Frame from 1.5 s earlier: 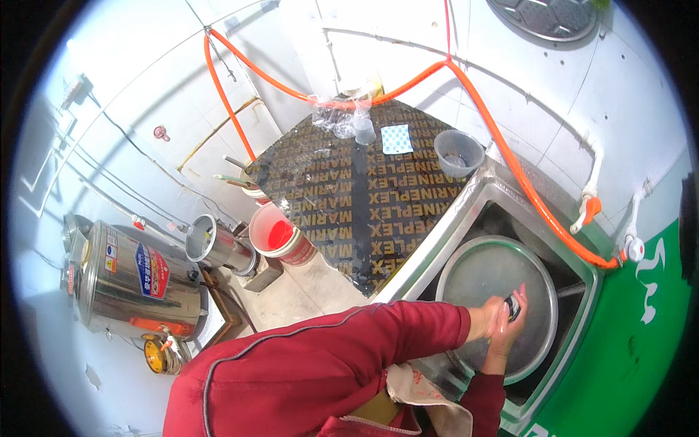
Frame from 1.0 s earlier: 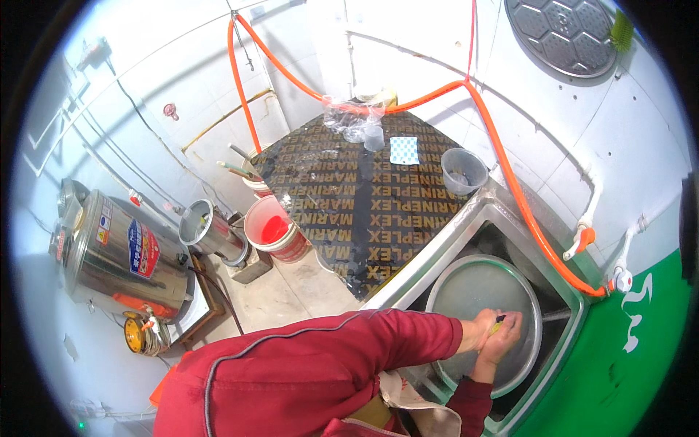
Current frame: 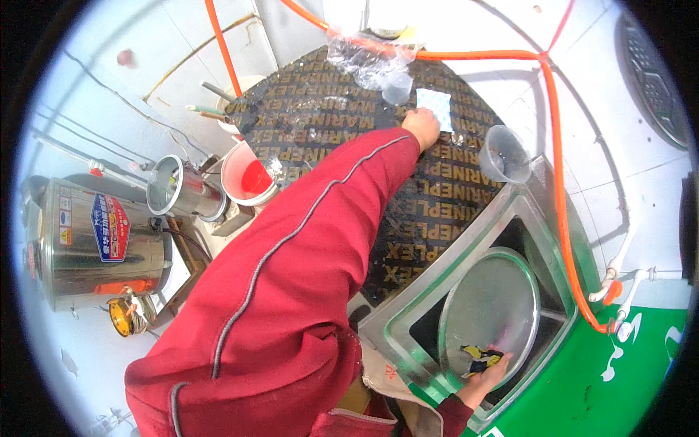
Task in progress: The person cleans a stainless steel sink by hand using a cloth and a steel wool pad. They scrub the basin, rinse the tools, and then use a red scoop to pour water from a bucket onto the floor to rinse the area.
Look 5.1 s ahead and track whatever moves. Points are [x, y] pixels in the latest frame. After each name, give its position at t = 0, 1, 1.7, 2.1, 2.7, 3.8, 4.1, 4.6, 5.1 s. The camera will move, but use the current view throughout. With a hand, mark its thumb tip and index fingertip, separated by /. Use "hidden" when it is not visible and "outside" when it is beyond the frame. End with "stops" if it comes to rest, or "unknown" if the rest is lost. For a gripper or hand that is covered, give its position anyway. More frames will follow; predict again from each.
navy and yellow patterned cloth: [482, 358] [502, 287] [279, 142] [257, 189] [353, 235] [282, 176] [240, 115] [383, 144] [475, 229]
blue and white checked cloth: [435, 109] [296, 218] [322, 236] hidden hidden hidden hidden hidden hidden
left hand: [432, 131]/[432, 121] [298, 217]/[304, 213] [264, 223]/[267, 221] [254, 170]/[267, 167] [272, 218]/[276, 209] [213, 203]/[219, 199] [215, 162]/[220, 160] [242, 105]/[249, 104] [372, 94]/[380, 69]
right hand: [512, 354]/[498, 348] [529, 284]/[520, 275] [282, 146]/[280, 137] [252, 187]/[249, 179] [360, 266]/[360, 230] [295, 202]/[285, 182] [242, 133]/[236, 118] [382, 167]/[393, 157] [471, 241]/[488, 231]

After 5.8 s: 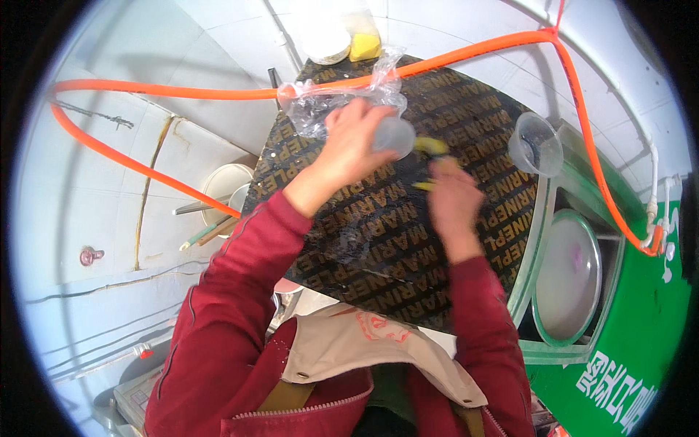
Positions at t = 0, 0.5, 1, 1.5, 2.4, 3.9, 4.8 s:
navy and yellow patterned cloth: [431, 162] [518, 197] [460, 217] [460, 217] [460, 217] [489, 137] [413, 99]
small translucent plastic cup: [393, 138] [373, 133] [412, 175] [464, 168] [457, 82] stops
round clear plastic tub: [535, 145] [535, 145] [538, 146] [553, 194] [464, 84] stops
clear plastic bag of dark round fruit: [333, 104] [333, 104] [333, 104] [333, 104] [358, 129] [273, 150] [364, 108]
left hand: [387, 156]/[391, 115] [372, 143]/[359, 113] [410, 196]/[408, 141] [482, 190]/[476, 135] [334, 134]/[317, 104] [229, 130]/[237, 127] [328, 46]/[341, 56]
right hand: [442, 180]/[442, 171] [516, 225]/[521, 206] [542, 173]/[547, 180] [537, 216]/[535, 205] [480, 127]/[488, 119] [493, 158]/[494, 146] [371, 126]/[365, 105]

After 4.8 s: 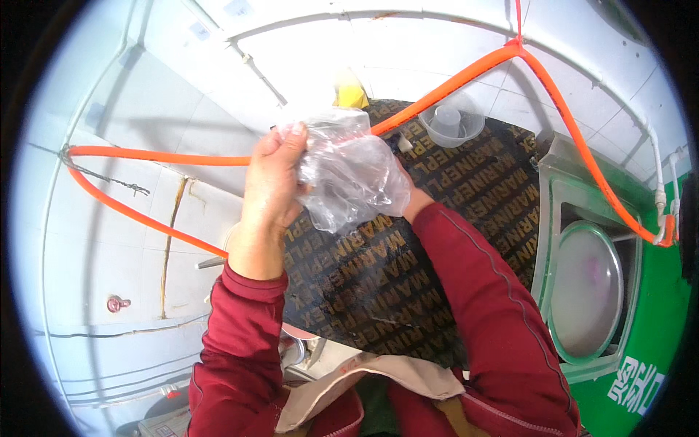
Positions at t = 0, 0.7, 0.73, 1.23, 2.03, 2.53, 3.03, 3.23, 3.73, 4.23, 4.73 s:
navy and yellow patterned cloth: [402, 145] [426, 174] [429, 172] [463, 153] [506, 131] [584, 249] [468, 259] [556, 289] [525, 356] [548, 217] [522, 167]
small translucent plastic cup: [447, 120] [447, 120] [447, 120] [429, 107] [421, 114] stops
round clear plastic tub: [454, 119] [454, 119] [454, 119] [435, 107] [425, 111] [431, 115] stops
left hand: [298, 124]/[313, 129] [431, 163]/[448, 133] [432, 162]/[448, 135] [415, 131]/[413, 125] [415, 142]/[411, 123] [368, 217]/[370, 178] [311, 326]/[306, 302] [324, 337]/[320, 313] [382, 351]/[383, 327] [498, 355]/[510, 329] [496, 361]/[504, 333]
right hand: [366, 179]/[358, 158] [419, 195]/[418, 178] [415, 191]/[412, 175] [405, 134]/[408, 123] [491, 137]/[502, 123] [578, 257]/[587, 246] [460, 290]/[468, 271] [550, 306]/[554, 293] [500, 382]/[510, 363] [531, 236]/[536, 212] [521, 187]/[518, 168]

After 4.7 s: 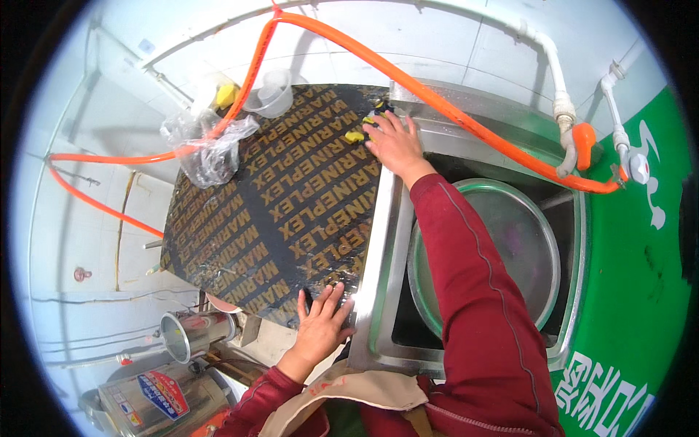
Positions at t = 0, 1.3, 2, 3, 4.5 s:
navy and yellow patterned cloth: [369, 123] [474, 246] [489, 247] [494, 275] [388, 356]
left hand: [350, 332]/[351, 300] [351, 327]/[351, 294] [402, 304]/[395, 269] [489, 250]/[501, 255] [340, 290]/[343, 265]
right hand: [372, 145]/[366, 126] [483, 250]/[488, 234] [514, 239]/[507, 226] [516, 265]/[501, 268] [395, 363]/[401, 348]

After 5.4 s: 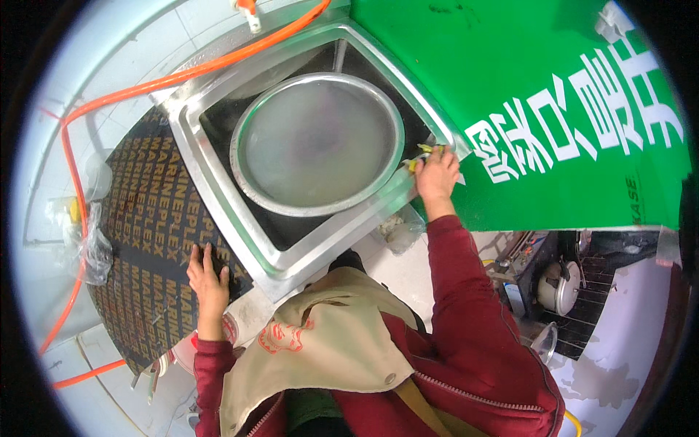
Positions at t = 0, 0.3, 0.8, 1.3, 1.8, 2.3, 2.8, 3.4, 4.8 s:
navy and yellow patterned cloth: [426, 158] [430, 124] [349, 44] [313, 33] [278, 81] [257, 71] [230, 97] [209, 102] hidden
purple cloth: [325, 137] [325, 137] [325, 137] [325, 137] [325, 137] [325, 137] [325, 137] [325, 137] [335, 158]
left hand: [222, 271]/[208, 246] [223, 278]/[207, 250] [231, 284]/[209, 255] [237, 283]/[210, 254] [239, 280]/[211, 252] [241, 278]/[213, 251] [243, 274]/[213, 250] [243, 274]/[214, 250] [247, 221]/[228, 199]
right hand: [420, 162]/[438, 147] [428, 126]/[447, 113] [349, 44]/[357, 30] [306, 42]/[317, 28] [273, 71]/[269, 59] [259, 68]/[251, 61] [234, 86]/[221, 82] [214, 96]/[195, 99] [318, 155]/[311, 152]

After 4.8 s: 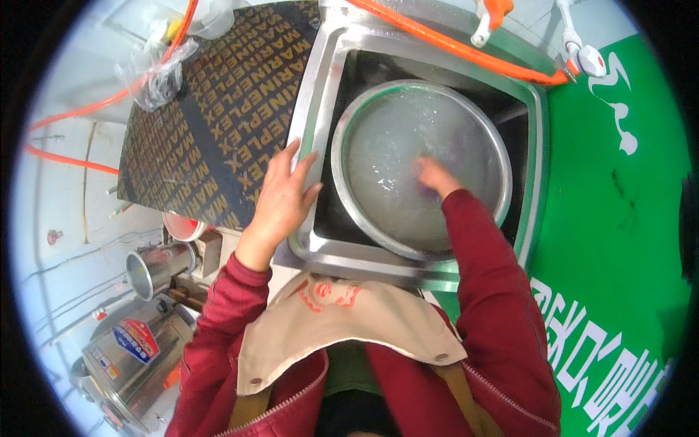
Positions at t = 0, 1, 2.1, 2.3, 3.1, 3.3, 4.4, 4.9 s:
navy and yellow patterned cloth: hidden hidden [403, 143] [427, 163] [503, 175] [503, 182] [513, 127] [492, 122]
purple cloth: [427, 186] [415, 182] [394, 172] [426, 183] [500, 208] [494, 211] [496, 169] [465, 172]
gray steel wool pad: hidden hidden hidden hidden [412, 173] [389, 166] [450, 141] [424, 158]
left hand: [313, 188]/[312, 157] [414, 145]/[421, 168] [381, 159]/[365, 149] [388, 154]/[373, 139] [413, 166]/[413, 164] [387, 157]/[388, 156] [484, 121]/[455, 112] [461, 137]/[463, 107]
right hand: [418, 171]/[414, 161] [415, 166]/[413, 162] [420, 170]/[423, 163] [459, 164]/[461, 167] [530, 191]/[529, 178] [525, 195]/[523, 182] [537, 125]/[530, 114] [518, 163]/[516, 136]

